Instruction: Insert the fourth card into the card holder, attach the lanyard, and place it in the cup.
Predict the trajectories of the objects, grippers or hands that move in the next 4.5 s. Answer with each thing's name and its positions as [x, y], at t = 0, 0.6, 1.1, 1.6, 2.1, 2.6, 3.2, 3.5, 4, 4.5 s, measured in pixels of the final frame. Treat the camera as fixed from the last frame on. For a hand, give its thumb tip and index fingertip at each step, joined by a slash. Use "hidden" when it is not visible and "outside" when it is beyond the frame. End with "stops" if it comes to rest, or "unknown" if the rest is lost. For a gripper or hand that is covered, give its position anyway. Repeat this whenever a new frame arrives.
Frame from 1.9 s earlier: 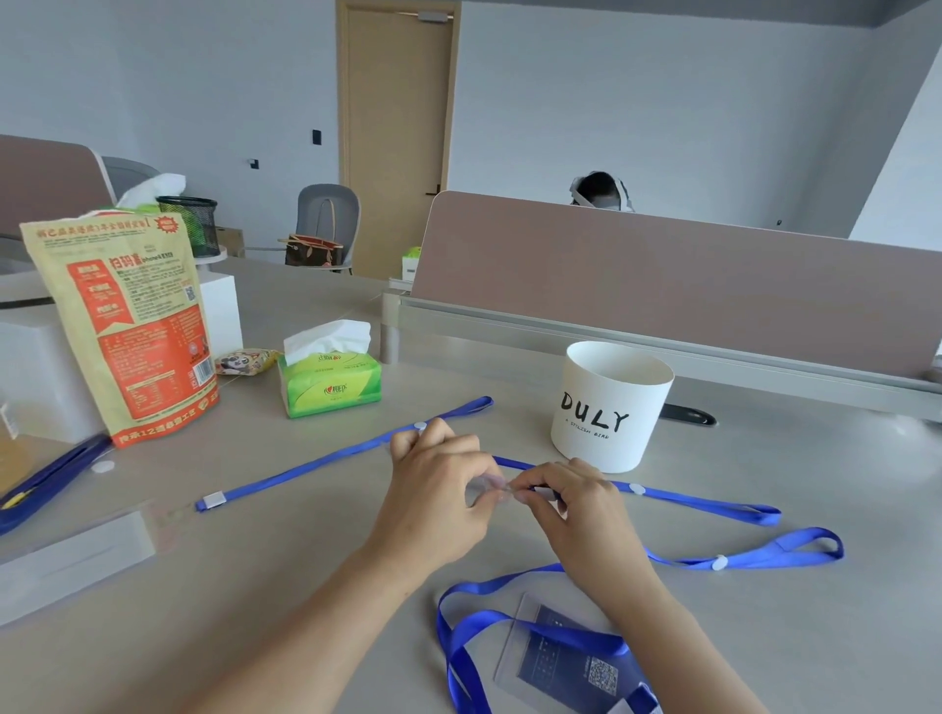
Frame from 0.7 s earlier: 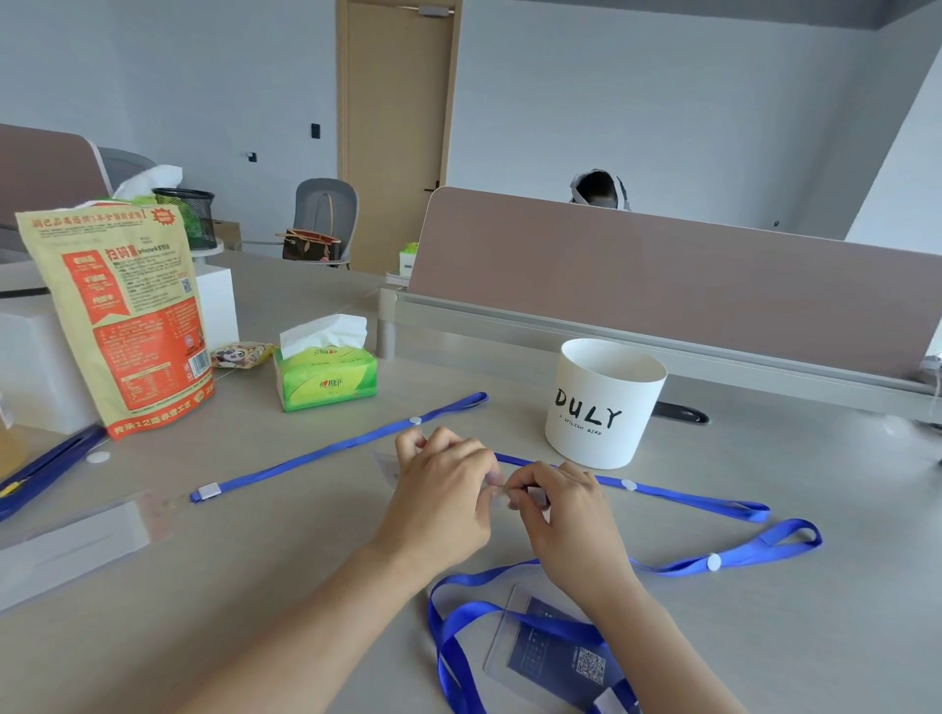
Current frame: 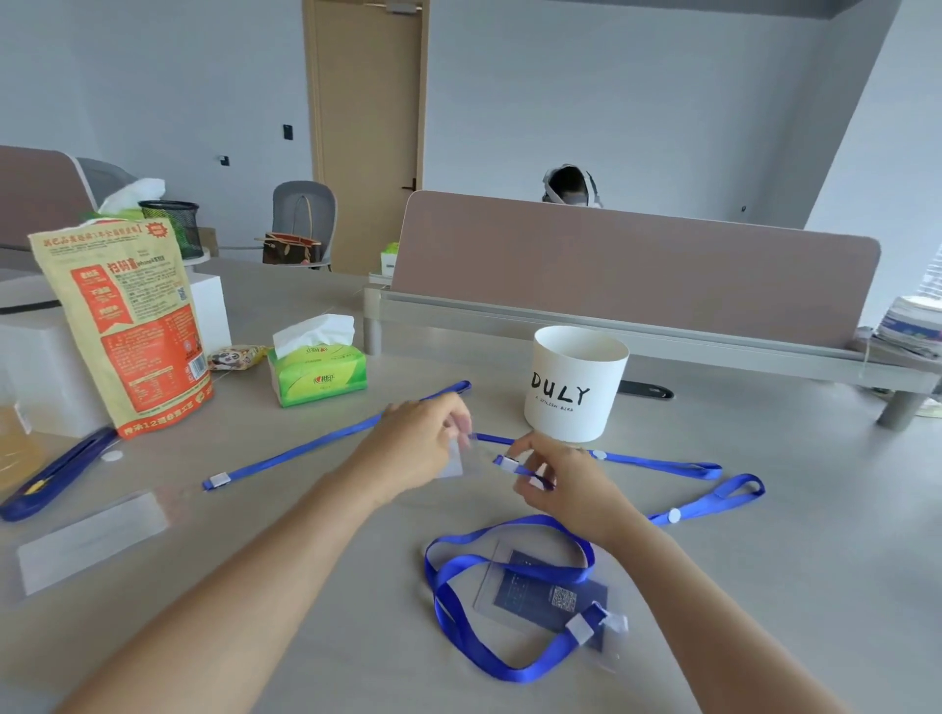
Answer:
clear card holder with white card: [439, 461] [196, 489] [103, 553] [127, 537] [120, 555] [122, 565] stops
blue lanyard: [648, 520] [475, 481] [369, 422] [364, 434] [371, 448] stops
clear card holder with dark blue card: [548, 596] [548, 596] [548, 596] [548, 596] [548, 596] [548, 596] [548, 596] [530, 535] [522, 527] [519, 527]
blue lanyard: [459, 604] [459, 604] [459, 604] [459, 604] [459, 604] [459, 604] [470, 587] [475, 581] [487, 574] [520, 575]
left hand: [441, 421]/[466, 427] [222, 440]/[257, 443] [144, 482]/[170, 466] [160, 476]/[176, 471] [152, 499]/[166, 490] [337, 436]/[337, 424] [539, 533]/[530, 512] [501, 490]/[500, 490] [529, 507]/[539, 473] [537, 537]/[523, 485]
right hand: [519, 484]/[510, 461] [535, 477]/[526, 492] [451, 375]/[441, 388] [451, 388]/[442, 402] [441, 407]/[446, 413] [463, 411]/[459, 417] [558, 522]/[559, 520] [554, 564]/[547, 529] [582, 518]/[570, 518] [568, 524]/[580, 518]

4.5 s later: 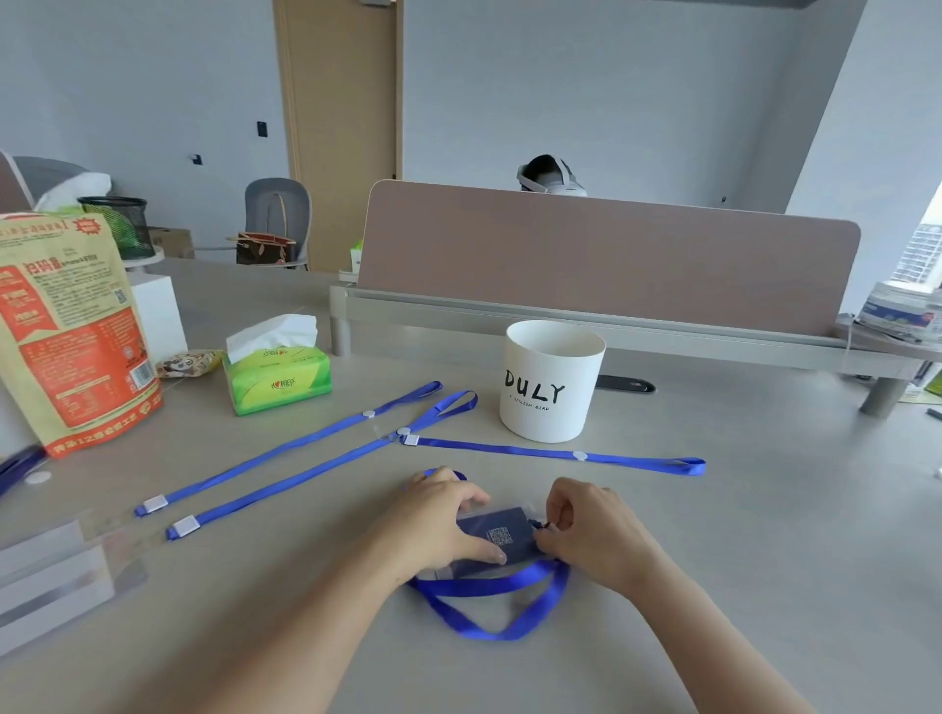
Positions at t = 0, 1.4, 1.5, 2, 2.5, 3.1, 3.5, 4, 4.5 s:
clear card holder with dark blue card: [490, 539] [469, 487] [467, 497] [467, 499] [458, 480] [470, 468] [477, 468] [476, 492] [446, 553]
blue lanyard: [486, 596] [492, 616] [492, 616] [486, 616] [476, 617] [488, 602] [494, 597] [504, 592] [604, 563]
left hand: [508, 550]/[494, 492] [455, 499]/[461, 485] [487, 520]/[479, 479] [500, 490]/[501, 480] [487, 482]/[481, 493] [491, 481]/[495, 478] [500, 483]/[505, 478] [489, 460]/[489, 471] [509, 517]/[522, 507]
right hand: [542, 533]/[554, 526] [529, 498]/[521, 512] [524, 498]/[516, 512] [510, 491]/[499, 504] [500, 486]/[493, 504] [498, 477]/[494, 493] [506, 479]/[503, 495] [527, 472]/[529, 491] [608, 442]/[596, 458]

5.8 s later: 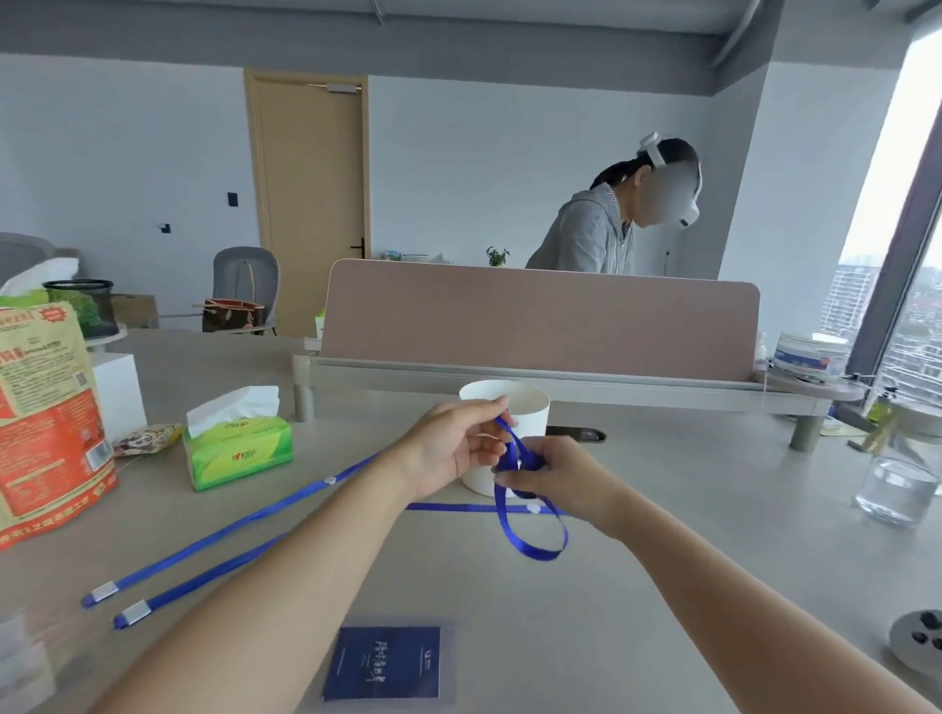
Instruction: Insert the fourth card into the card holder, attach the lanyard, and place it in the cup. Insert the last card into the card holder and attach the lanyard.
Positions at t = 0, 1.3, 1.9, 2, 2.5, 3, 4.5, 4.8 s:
clear card holder with dark blue card: [386, 662] [386, 662] [378, 657] [348, 647] [293, 590] [316, 574] [406, 544] [406, 542]
blue lanyard: [500, 508] [500, 508] [500, 508] [500, 508] [501, 511] [516, 520] [574, 549] [576, 546]
left hand: [508, 398]/[514, 425] [452, 426]/[455, 403] [408, 688]/[411, 596] [374, 672]/[377, 586] [324, 592]/[300, 537] [346, 577]/[323, 522] [437, 572]/[431, 500] [437, 570]/[431, 499]
right hand: [497, 475]/[507, 478] [486, 424]/[474, 412] [441, 548]/[428, 543] [427, 541]/[413, 542] [367, 502]/[376, 499] [390, 531]/[406, 530] [478, 525]/[467, 535] [473, 528]/[463, 539]

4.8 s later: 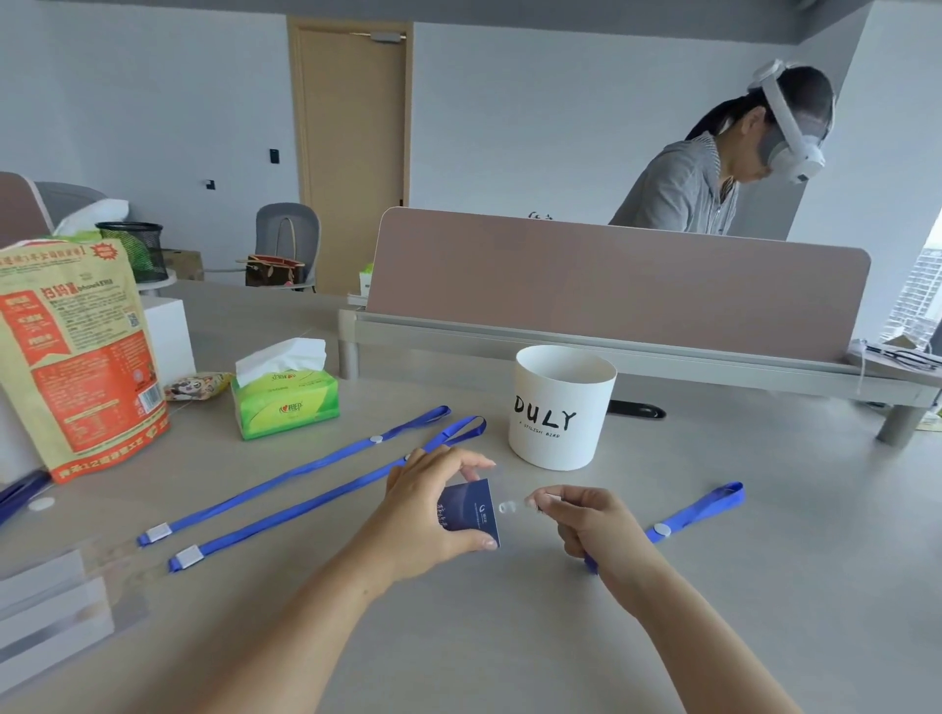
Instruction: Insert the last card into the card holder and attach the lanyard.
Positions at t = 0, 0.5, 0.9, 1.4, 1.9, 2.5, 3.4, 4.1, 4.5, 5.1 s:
clear card holder with dark blue card: [461, 509] [460, 515] [452, 502] [450, 501] [455, 508] [458, 504] [456, 507] [445, 503] [189, 602] [31, 671]
blue lanyard: [656, 531] [644, 535] [643, 536] [639, 538] [638, 538] [638, 537] [636, 538] [637, 540] [503, 496] [392, 487]
left hand: [498, 542]/[493, 467] [506, 523]/[499, 468] [500, 515]/[483, 489] [501, 505]/[490, 491] [504, 510]/[495, 498] [498, 500]/[490, 495] [488, 505]/[480, 503] [482, 483]/[469, 482] [254, 519]/[250, 509] [91, 610]/[74, 615]
right hand: [534, 501]/[524, 512] [522, 494]/[508, 508] [508, 497]/[497, 502] [497, 507]/[487, 508] [508, 506]/[499, 511] [509, 505]/[498, 510] [508, 506]/[498, 517] [498, 512]/[491, 495] [546, 498]/[528, 485] [451, 436]/[456, 457]

